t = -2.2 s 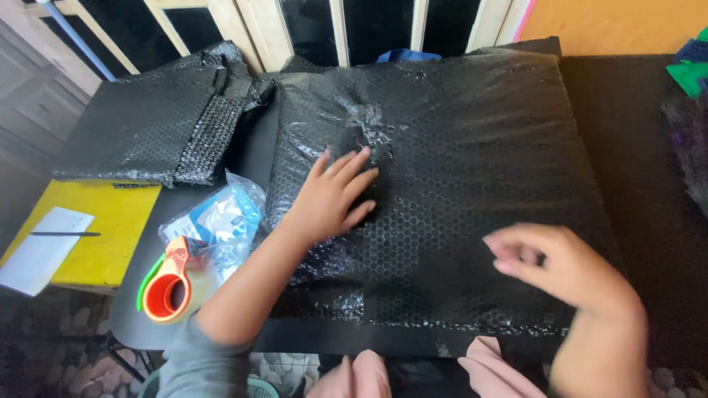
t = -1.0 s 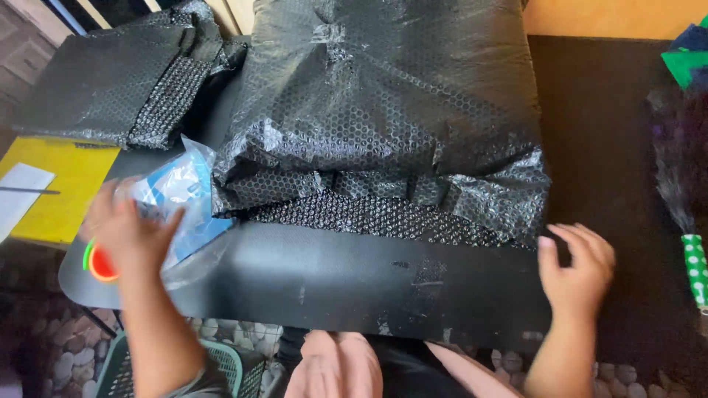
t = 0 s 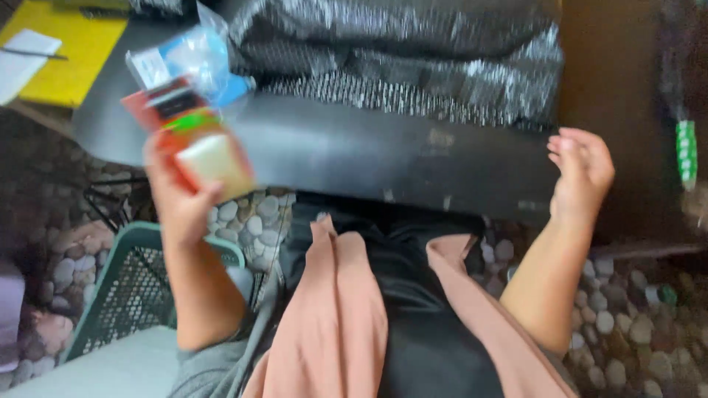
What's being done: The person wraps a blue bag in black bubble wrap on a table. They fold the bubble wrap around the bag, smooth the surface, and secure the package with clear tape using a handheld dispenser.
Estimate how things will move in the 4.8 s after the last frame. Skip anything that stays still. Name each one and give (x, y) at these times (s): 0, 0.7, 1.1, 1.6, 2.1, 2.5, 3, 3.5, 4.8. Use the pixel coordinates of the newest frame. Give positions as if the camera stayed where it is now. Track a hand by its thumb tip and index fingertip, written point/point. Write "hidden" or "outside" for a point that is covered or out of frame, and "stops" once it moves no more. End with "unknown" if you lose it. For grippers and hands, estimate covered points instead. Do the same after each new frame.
orange tape dispenser with clear tape roll: (197, 142) (360, 389) (359, 391) (368, 361) (376, 397) outside (387, 374) (389, 375) (348, 328)
clear tape strip: hidden hidden hidden hidden hidden (462, 369) (444, 319) (441, 266) (531, 209)
left hand: (218, 186)/(167, 130) outside/(352, 305) (370, 397)/(352, 307) (368, 375)/(368, 351) outside/(369, 385) outside/(351, 391) (377, 391)/(368, 369) (378, 396)/(357, 366) (343, 330)/(344, 308)
right hand: (566, 142)/(565, 134) (392, 321)/(406, 299) (397, 329)/(401, 334) (409, 310)/(413, 318) (419, 343)/(434, 354) (474, 329)/(496, 338) (439, 291)/(462, 291) (441, 244)/(457, 252) (543, 205)/(536, 222)

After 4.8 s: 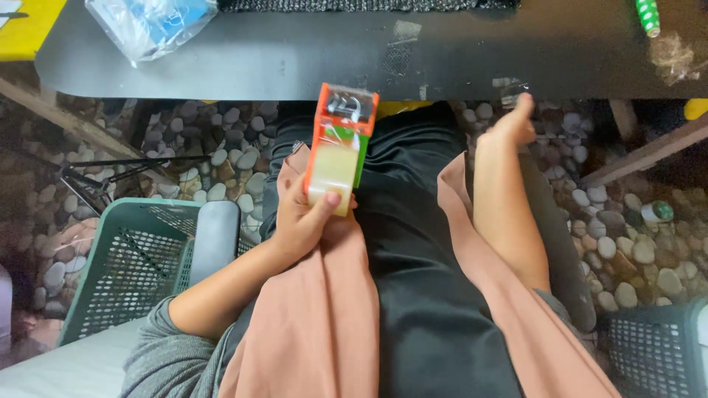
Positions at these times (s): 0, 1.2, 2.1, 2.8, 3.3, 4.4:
orange tape dispenser with clear tape roll: (338, 149) (362, 175) (373, 184) (380, 192) (381, 191) (357, 180)
clear tape strip: hidden hidden (443, 135) (473, 74) (552, 89) (542, 101)
left hand: (339, 193)/(337, 176) (367, 224)/(360, 205) (374, 235)/(353, 221) (376, 246)/(356, 227) (374, 239)/(359, 223) (367, 233)/(354, 214)
right hand: (527, 92)/(524, 119) (401, 154)/(413, 161) (453, 126)/(475, 125) (469, 75)/(482, 92) (552, 87)/(554, 108) (393, 155)/(408, 143)

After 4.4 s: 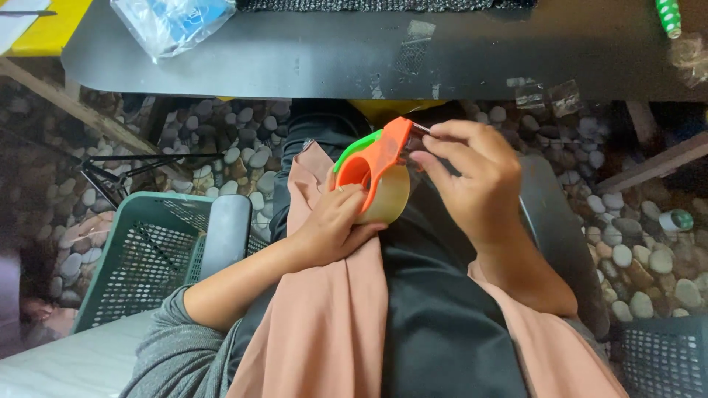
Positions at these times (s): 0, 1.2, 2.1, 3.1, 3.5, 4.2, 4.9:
orange tape dispenser with clear tape roll: (376, 174) (390, 185) (394, 189) (379, 166) (375, 175) (392, 184) (393, 189)
clear tape strip: hidden (460, 147) (690, 52) (597, 95) stops
clear tape strip: hidden hidden hidden hidden hidden (456, 166) (462, 145)
left hand: (385, 227)/(372, 208) (387, 230)/(370, 221) (387, 238)/(369, 226) (384, 222)/(370, 211) (384, 229)/(369, 207) (391, 235)/(368, 219) (386, 233)/(371, 225)
right hand: (414, 149)/(430, 136) (471, 135)/(492, 130) (663, 54)/(665, 70) (461, 124)/(485, 79) (415, 150)/(426, 159) (459, 163)/(481, 170) (462, 129)/(499, 130)

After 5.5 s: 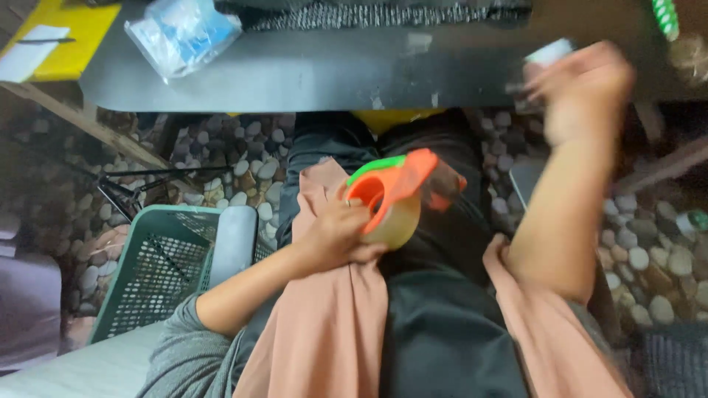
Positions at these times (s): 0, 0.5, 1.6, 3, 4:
orange tape dispenser with clear tape roll: (396, 199) (398, 193) (385, 173) (391, 188) (385, 206)
clear tape strip: (549, 55) (650, 82) hidden (621, 100) (621, 100)
clear tape strip: hidden hidden hidden (462, 141) (425, 116)
left hand: (385, 246)/(364, 231) (389, 241)/(362, 230) (392, 231)/(382, 209) (388, 237)/(378, 225) (394, 252)/(383, 223)
right hand: (552, 48)/(568, 65) (658, 76)/(658, 96) (549, 62)/(588, 35) (471, 129)/(497, 130) (426, 95)/(446, 102)

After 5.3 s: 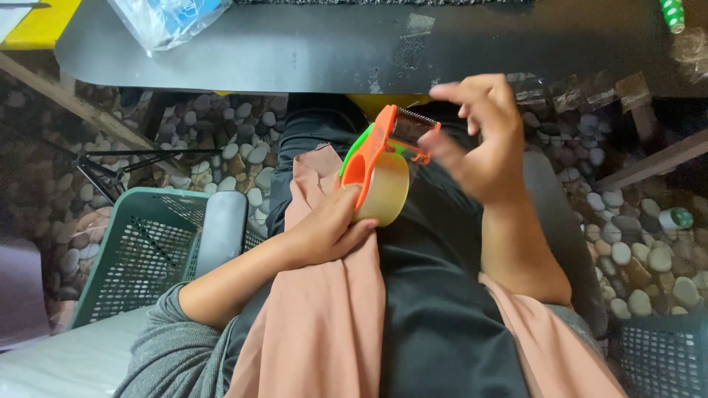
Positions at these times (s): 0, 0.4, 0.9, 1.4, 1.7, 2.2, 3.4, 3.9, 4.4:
orange tape dispenser with clear tape roll: (378, 168) (377, 174) (381, 178) (386, 184) (383, 183) (383, 185) (383, 163) (225, 40) outside
clear tape strip: hidden hidden hidden (450, 153) (432, 141) (428, 132) (684, 91) (673, 82) hidden
left hand: (374, 220)/(359, 214) (377, 225)/(367, 209) (384, 235)/(362, 215) (387, 239)/(364, 218) (387, 232)/(367, 217) (386, 234)/(372, 213) (360, 197)/(355, 193) (219, 62)/(218, 66) (153, 1)/(132, 18)
right hand: (430, 127)/(440, 91) (413, 143)/(423, 151) (430, 158)/(447, 157) (477, 130)/(500, 132) (453, 117)/(469, 123) (419, 130)/(445, 139) (658, 95)/(655, 117) unknown

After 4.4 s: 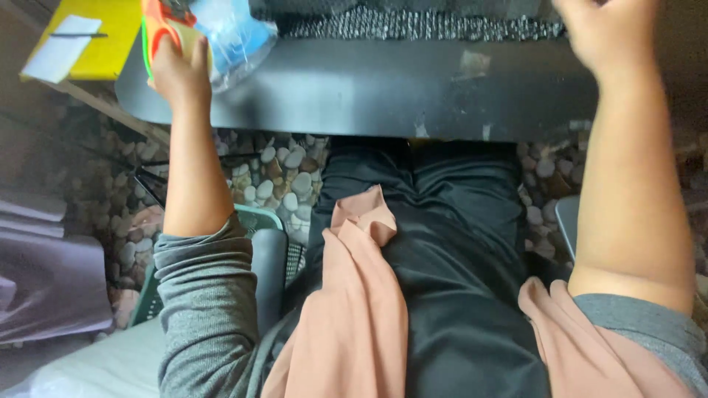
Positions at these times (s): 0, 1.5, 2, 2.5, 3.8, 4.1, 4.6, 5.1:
black bubble-wrapped package: (415, 19) outside outside outside outside outside outside outside
orange tape dispenser with clear tape roll: (171, 35) (189, 25) (189, 25) (189, 25) (189, 25) (189, 25) hidden hidden
left hand: (203, 37)/(185, 55) (370, 15)/outside (420, 33)/outside (429, 23)/outside outside outside outside outside
right hand: outside (509, 5)/outside (441, 93)/(438, 50) outside outside outside outside outside

